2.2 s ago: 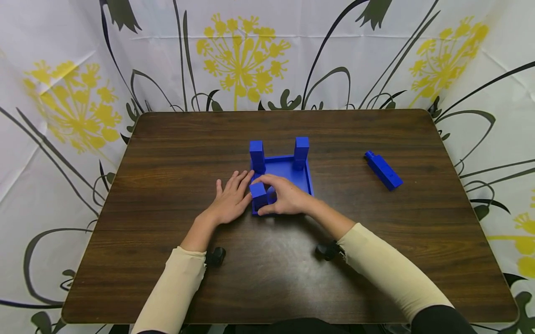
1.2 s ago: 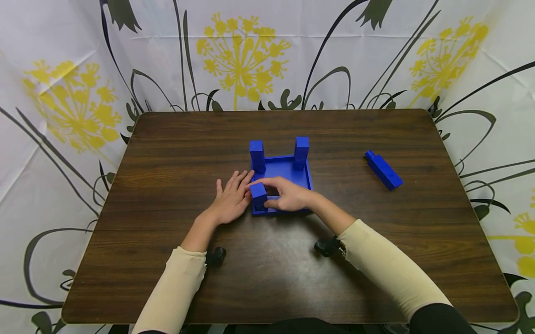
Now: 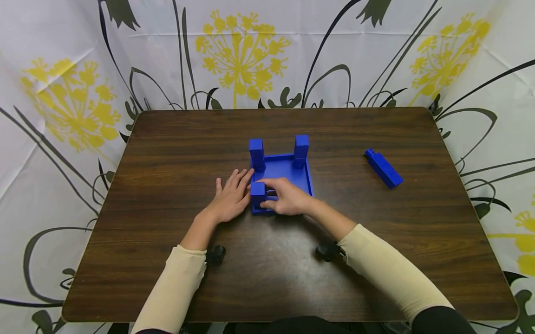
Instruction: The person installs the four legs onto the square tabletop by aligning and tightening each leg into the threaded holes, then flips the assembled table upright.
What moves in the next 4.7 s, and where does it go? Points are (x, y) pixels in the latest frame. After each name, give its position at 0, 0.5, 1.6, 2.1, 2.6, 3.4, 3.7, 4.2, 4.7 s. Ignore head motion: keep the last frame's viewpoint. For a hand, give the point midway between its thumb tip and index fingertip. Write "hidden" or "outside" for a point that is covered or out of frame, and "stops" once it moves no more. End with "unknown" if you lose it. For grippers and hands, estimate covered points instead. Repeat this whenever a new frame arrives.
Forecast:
blue square table leg: (385, 169) (385, 169) (385, 169) (385, 169) (385, 169) (384, 169) (385, 169) (387, 168) (394, 159)
right hand: (246, 196) (246, 194) (246, 194) (256, 193) (309, 166) (371, 168) (372, 172) (375, 169) (384, 157)

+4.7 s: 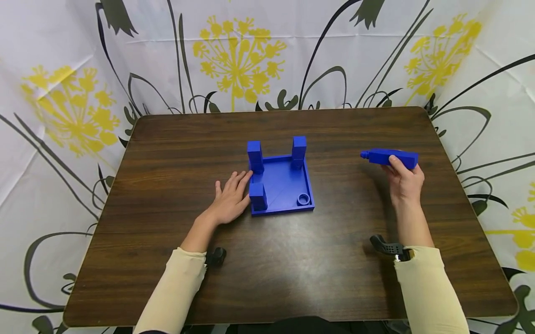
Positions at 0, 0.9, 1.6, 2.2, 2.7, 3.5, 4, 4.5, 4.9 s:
blue square table leg: (390, 158) (312, 182) (311, 187) stops
right hand: (380, 156) (297, 178) (294, 184) (293, 185) (292, 187) (292, 190) (288, 190) (291, 185) (291, 190)

